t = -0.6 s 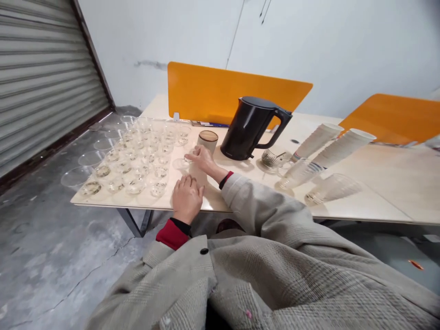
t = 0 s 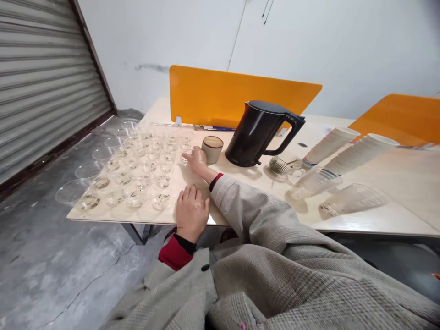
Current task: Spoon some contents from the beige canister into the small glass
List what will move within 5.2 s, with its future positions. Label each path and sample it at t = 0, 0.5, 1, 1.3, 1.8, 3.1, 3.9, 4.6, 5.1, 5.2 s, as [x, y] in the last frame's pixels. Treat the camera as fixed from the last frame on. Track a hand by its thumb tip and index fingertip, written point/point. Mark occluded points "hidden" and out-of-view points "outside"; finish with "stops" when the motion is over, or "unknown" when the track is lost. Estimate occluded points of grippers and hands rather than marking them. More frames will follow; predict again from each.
clear plastic cup: hidden hidden hidden hidden [319, 180] [217, 175] stops
beige canister: [212, 152] [212, 152] [212, 152] [212, 152] [212, 152] [212, 152] [210, 151] [248, 146] [228, 201] [225, 201]
round wooden lid: [213, 142] [213, 142] [213, 142] [213, 142] [213, 142] [213, 142] [212, 141] [259, 131] [232, 191] [230, 192]
left hand: [205, 199]/[201, 191] [204, 199]/[201, 191] [207, 196]/[201, 189] [207, 195]/[201, 188] [206, 193]/[199, 187] [206, 198]/[200, 189] [206, 197]/[199, 189] [207, 198]/[202, 186] [224, 215]/[209, 180] [224, 215]/[210, 180]
right hand: [183, 154]/[189, 152] [181, 155]/[188, 152] [253, 158]/[251, 154] [321, 172]/[323, 172] [328, 174]/[324, 176] [217, 178]/[215, 181] [205, 151]/[216, 130] [243, 147]/[260, 116] [220, 207]/[232, 174] [218, 208]/[231, 175]

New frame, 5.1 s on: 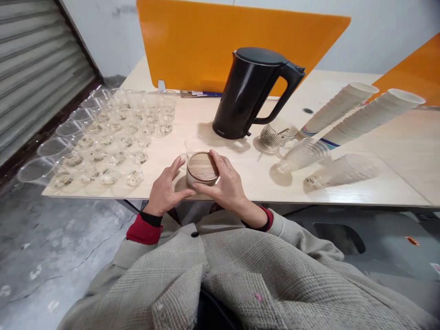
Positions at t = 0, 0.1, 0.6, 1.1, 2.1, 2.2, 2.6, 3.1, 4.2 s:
round wooden lid: [203, 167] [201, 168] [197, 168] [205, 160] [244, 171] stops
small gold spoon: [280, 133] [280, 133] [280, 133] [280, 133] [280, 133] [280, 133] [271, 128] [283, 125] [208, 169]
left hand: [196, 190]/[182, 155] [197, 190]/[184, 155] [201, 187]/[189, 157] [203, 190]/[188, 158] [201, 191]/[186, 158] [201, 191]/[187, 158] [203, 193]/[187, 158] [203, 192]/[187, 156] [203, 194]/[191, 160]
right hand: [191, 183]/[206, 148] [189, 184]/[205, 149] [183, 180]/[197, 150] [194, 165]/[202, 144] [269, 142]/[293, 126] [274, 131]/[293, 119] [277, 127]/[273, 126] [298, 120]/[288, 123] [220, 163]/[215, 172]

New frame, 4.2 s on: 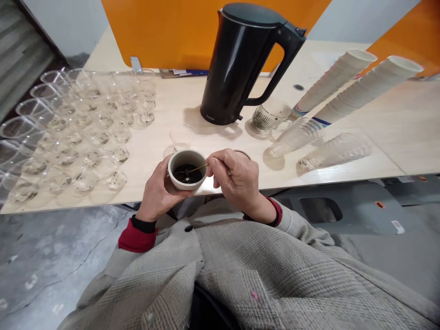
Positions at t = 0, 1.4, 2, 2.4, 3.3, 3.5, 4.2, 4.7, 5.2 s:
beige canister: [188, 172] [187, 173] [188, 174] [187, 173] [186, 173] [186, 173] [189, 173] [182, 177] [179, 179]
round wooden lid: [241, 156] [241, 156] [241, 156] [241, 156] [241, 156] [241, 156] [233, 156] [188, 167] [181, 171]
small gold spoon: [197, 168] [208, 117] [208, 119] [204, 123] [257, 113] [264, 112] [270, 111] stops
right hand: [211, 160]/[206, 170] [244, 102]/[230, 116] [243, 114]/[225, 119] [236, 115]/[223, 121] unknown

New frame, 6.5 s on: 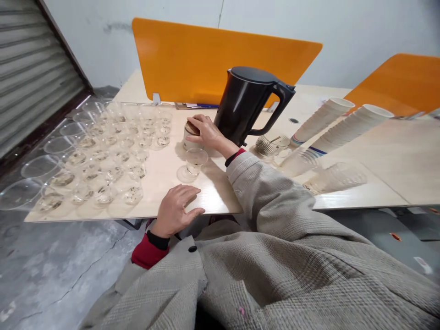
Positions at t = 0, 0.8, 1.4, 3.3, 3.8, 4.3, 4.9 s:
black electric kettle: [241, 105] [241, 105] [241, 105] [242, 117] [274, 156] [279, 188] [270, 193]
left hand: [204, 208]/[202, 192] [197, 194]/[188, 171] [201, 171]/[190, 151] [187, 175]/[175, 162] [199, 185]/[188, 167] [272, 217]/[248, 186] [262, 211]/[249, 192]
right hand: [184, 137]/[184, 121] [187, 138]/[184, 119] [187, 129]/[186, 113] [274, 100]/[273, 102] [336, 128]/[331, 137] [335, 142]/[356, 154] [300, 106]/[305, 139]

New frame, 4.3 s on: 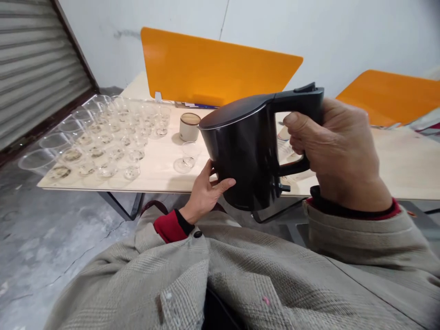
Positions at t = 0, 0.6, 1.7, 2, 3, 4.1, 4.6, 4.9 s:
black electric kettle: [245, 156] [240, 161] [234, 159] [233, 159] [233, 157] [232, 116] [228, 109] [226, 105]
left hand: [239, 177]/[227, 162] [233, 176]/[228, 169] [228, 171]/[227, 168] [227, 170]/[227, 167] [228, 170]/[226, 166] [168, 160]/[163, 153] [170, 160]/[166, 155] [171, 160]/[167, 155]
right hand: [280, 119]/[292, 126] [259, 95]/[260, 117] [237, 98]/[243, 116] [235, 98]/[240, 115] [239, 97]/[244, 116] [285, 89]/[268, 109] unknown

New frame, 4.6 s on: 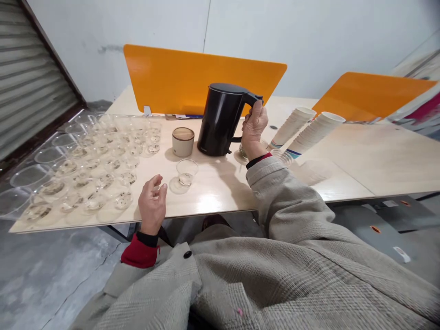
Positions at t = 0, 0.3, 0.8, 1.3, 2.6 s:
left hand: [165, 183]/[160, 176] [165, 183]/[161, 177] [173, 185]/[166, 170] [177, 188]/[173, 174] [180, 190]/[178, 177]

